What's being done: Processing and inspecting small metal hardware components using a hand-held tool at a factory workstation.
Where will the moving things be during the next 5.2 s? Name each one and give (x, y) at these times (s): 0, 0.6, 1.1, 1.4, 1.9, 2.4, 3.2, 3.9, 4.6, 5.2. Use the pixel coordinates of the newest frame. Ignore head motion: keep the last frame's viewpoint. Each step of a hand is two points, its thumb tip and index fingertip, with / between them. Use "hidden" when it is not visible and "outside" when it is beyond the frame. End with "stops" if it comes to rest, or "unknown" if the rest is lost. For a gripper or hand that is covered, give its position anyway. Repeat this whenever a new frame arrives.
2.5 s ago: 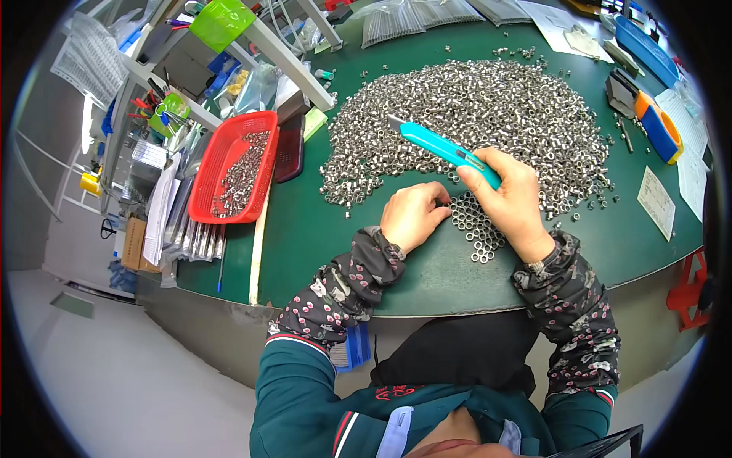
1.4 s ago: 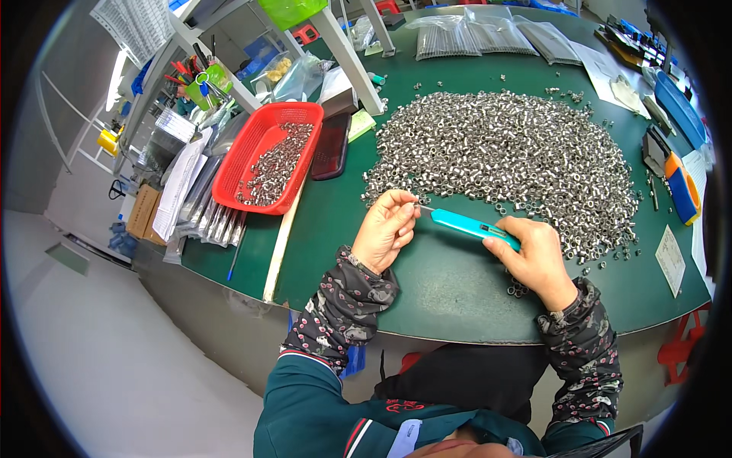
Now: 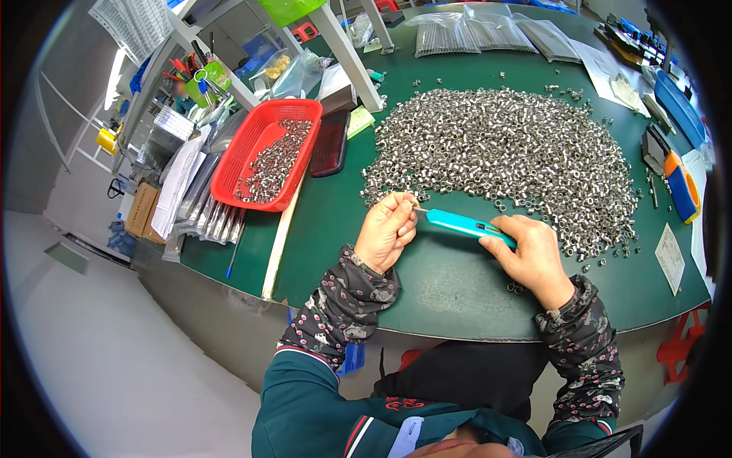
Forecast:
small metal ring: (413, 207) (414, 209) (415, 210) (415, 211) (414, 214) (413, 227) (424, 236) (413, 204) (416, 211) (418, 213)
left hand: (404, 203)/(412, 201) (407, 201)/(414, 206) (409, 201)/(415, 208) (409, 202)/(415, 210) (408, 203)/(413, 215) (413, 212)/(411, 229) (429, 225)/(419, 240) (406, 204)/(409, 198) (410, 207)/(414, 203) (409, 209)/(416, 207)
right hand: (484, 242)/(496, 230) (488, 241)/(500, 226) (488, 242)/(502, 225) (489, 243)/(502, 227) (489, 244)/(502, 228) (494, 246)/(505, 225) (513, 231)/(507, 208) (492, 235)/(502, 221) (489, 237)/(499, 224) (494, 238)/(506, 214)

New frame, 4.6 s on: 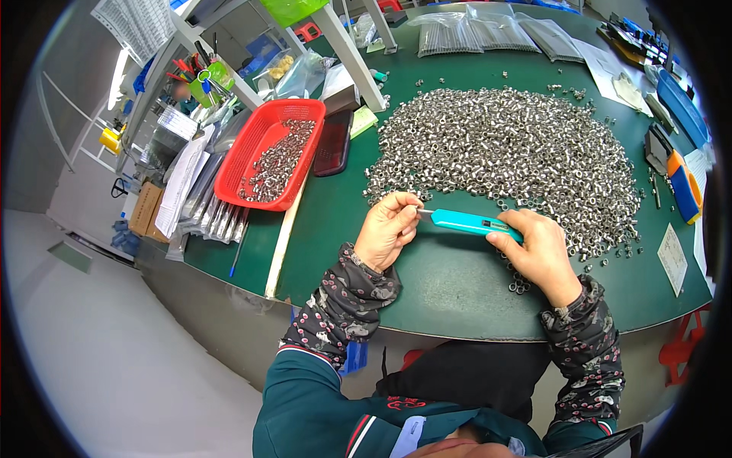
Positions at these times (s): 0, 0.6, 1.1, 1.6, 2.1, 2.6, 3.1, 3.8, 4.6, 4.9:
teal utility knife: (471, 224) (474, 221) (489, 220) (482, 214) (474, 219) (473, 222) (472, 224) (476, 220) (471, 225) (483, 209)
right hand: (491, 237)/(501, 224) (496, 238)/(508, 214) (507, 234)/(515, 215) (504, 231)/(516, 212) (493, 237)/(507, 221) (494, 240)/(506, 226) (490, 240)/(504, 230) (492, 238)/(512, 230) (488, 241)/(508, 235) (499, 229)/(518, 223)

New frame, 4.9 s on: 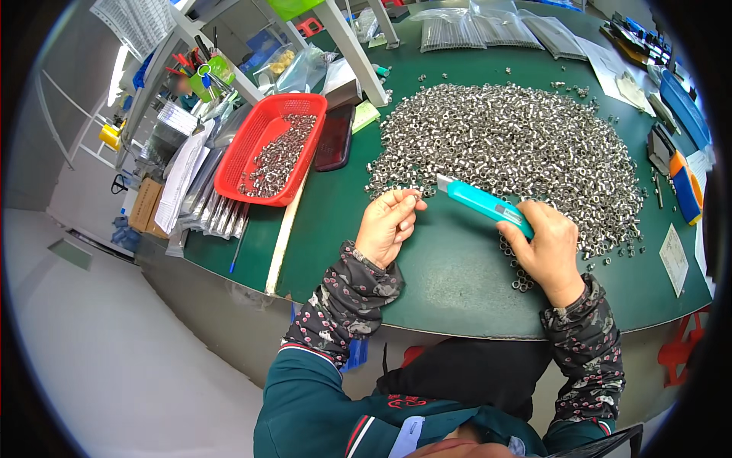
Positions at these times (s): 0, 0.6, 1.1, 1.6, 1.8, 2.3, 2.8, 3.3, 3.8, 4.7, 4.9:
teal utility knife: (486, 205) (483, 201) (516, 167) (516, 165) (510, 168) (482, 208) (478, 216) stops
small metal ring: hidden hidden hidden hidden (493, 217) (423, 190) (425, 191) (425, 196) (424, 199) stops
left hand: (410, 199)/(415, 195) (409, 200)/(417, 198) (440, 210)/(438, 209) (487, 233)/(496, 218) (487, 225)/(487, 214) (413, 190)/(420, 186) (416, 192)/(423, 188) (418, 194)/(424, 192) (417, 194)/(423, 195) (418, 193)/(422, 201) (417, 192)/(421, 204)
right hand: (502, 226)/(521, 220) (500, 225)/(516, 218) (527, 192)/(535, 199) (523, 191)/(532, 192) (519, 193)/(528, 192) (499, 226)/(514, 222) (495, 231)/(510, 229) (494, 233)/(507, 229) (496, 232)/(511, 224) stops

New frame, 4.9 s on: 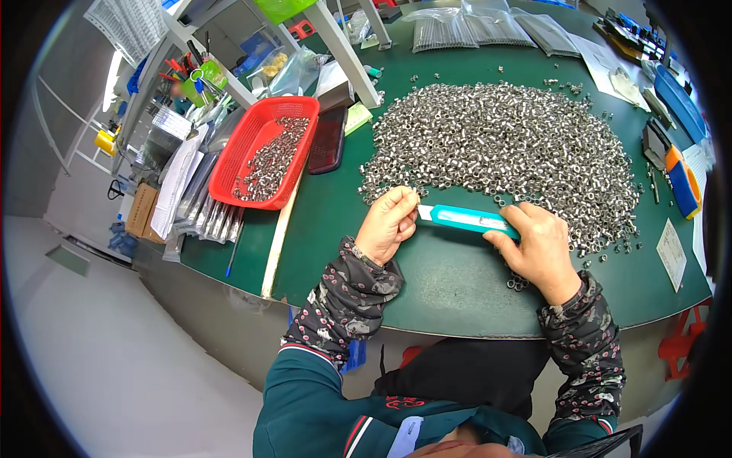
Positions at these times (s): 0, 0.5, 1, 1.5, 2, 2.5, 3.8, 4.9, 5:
teal utility knife: (470, 220) (468, 223) (472, 224) (476, 222) (476, 215) (475, 219) (489, 196) (442, 259) (443, 259)
small metal ring: (417, 205) (416, 216) (422, 225) (429, 227) (419, 196) (420, 199) (417, 196) hidden hidden
left hand: (410, 193)/(415, 205) (414, 201)/(413, 215) (424, 212)/(418, 223) (430, 219)/(425, 229) (409, 197)/(415, 193) (411, 200)/(416, 193) (409, 193)/(420, 200) (441, 228)/(454, 219) (441, 228)/(455, 220)
right hand: (493, 237)/(507, 220) (493, 239)/(508, 220) (503, 235)/(515, 211) (510, 224)/(517, 207) (497, 229)/(513, 213) (492, 231)/(507, 229) (507, 217)/(527, 204) (489, 253)/(462, 213) (489, 253)/(464, 219)

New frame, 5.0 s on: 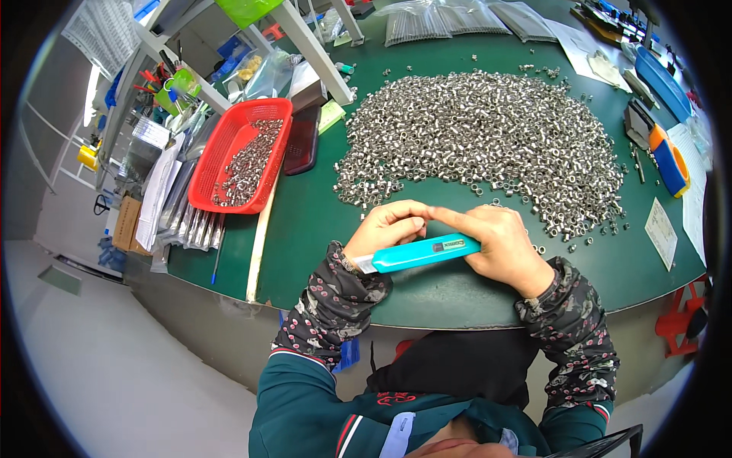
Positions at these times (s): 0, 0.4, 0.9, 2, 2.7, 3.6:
teal utility knife: (422, 253) (443, 222) (461, 194) (459, 196) (458, 201) (455, 202)
left hand: (419, 222)/(432, 212) (388, 189)/(397, 190) (381, 188)/(392, 186) (382, 190)/(391, 184) (381, 188)/(393, 186) (387, 189)/(397, 183)
right hand: (469, 243)/(440, 211) (484, 228)/(479, 215) (496, 208)/(495, 199) (497, 209)/(496, 200) (495, 213)/(495, 205) (477, 220)/(492, 211)

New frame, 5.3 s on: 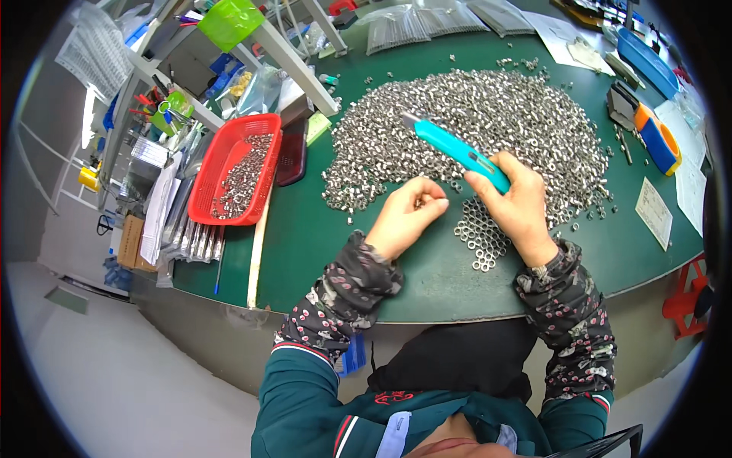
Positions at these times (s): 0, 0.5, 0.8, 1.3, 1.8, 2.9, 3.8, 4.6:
teal utility knife: (460, 151) (440, 198) (439, 201) (439, 204) (438, 208) (439, 195) (433, 209) (436, 196)
small metal ring: (445, 199) (373, 187) (378, 187) stops
left hand: (444, 203)/(443, 198) (364, 188)/(373, 182) (369, 188)/(379, 184) (372, 188)/(380, 185) stops
right hand: (469, 177)/(489, 177) (454, 213)/(481, 208) (452, 215)/(479, 212) (453, 217)/(481, 214) (454, 218)/(479, 220) (453, 214)/(486, 216) (449, 221)/(480, 222) (462, 208)/(469, 206)

